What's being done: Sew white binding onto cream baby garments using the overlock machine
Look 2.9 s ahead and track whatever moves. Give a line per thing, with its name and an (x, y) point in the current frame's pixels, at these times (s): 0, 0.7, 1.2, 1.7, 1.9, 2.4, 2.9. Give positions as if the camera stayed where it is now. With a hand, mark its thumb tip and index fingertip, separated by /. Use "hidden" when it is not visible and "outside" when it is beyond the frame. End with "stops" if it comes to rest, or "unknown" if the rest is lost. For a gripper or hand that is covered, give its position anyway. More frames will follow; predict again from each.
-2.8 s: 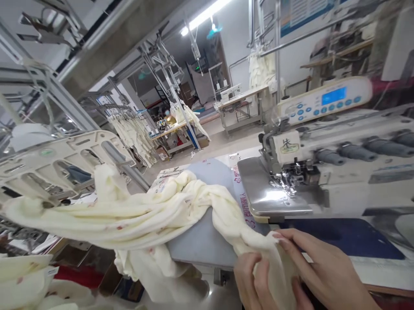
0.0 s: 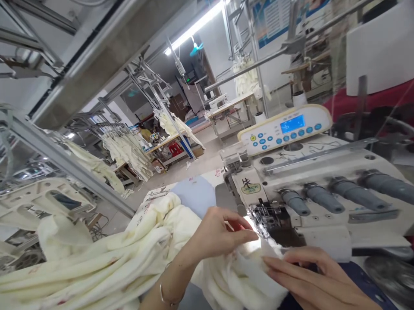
cream baby garment: (155, 245) (159, 243) (156, 246) (155, 246) (148, 246) (133, 242) (125, 263)
white binding strip: (257, 274) (258, 260) (258, 245) (259, 253) (254, 251) (254, 247) (258, 265)
left hand: (260, 235)/(255, 234) (251, 233)/(244, 237) (238, 219)/(232, 218) (248, 218)/(238, 223) (228, 243)/(242, 236) (230, 289)/(224, 287) (248, 295)/(247, 281)

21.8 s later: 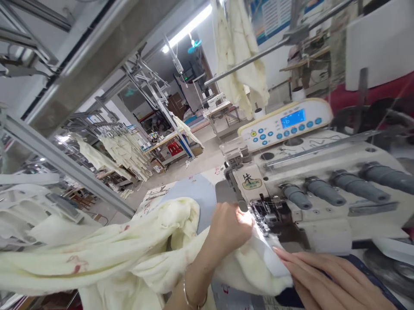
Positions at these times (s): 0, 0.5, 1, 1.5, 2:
white binding strip: (267, 253) (267, 247) (264, 249) (265, 248) (259, 241)
left hand: (247, 218)/(236, 224) (245, 218)/(237, 224) (245, 233)/(240, 239) (248, 219)/(234, 217) (243, 240)/(240, 219)

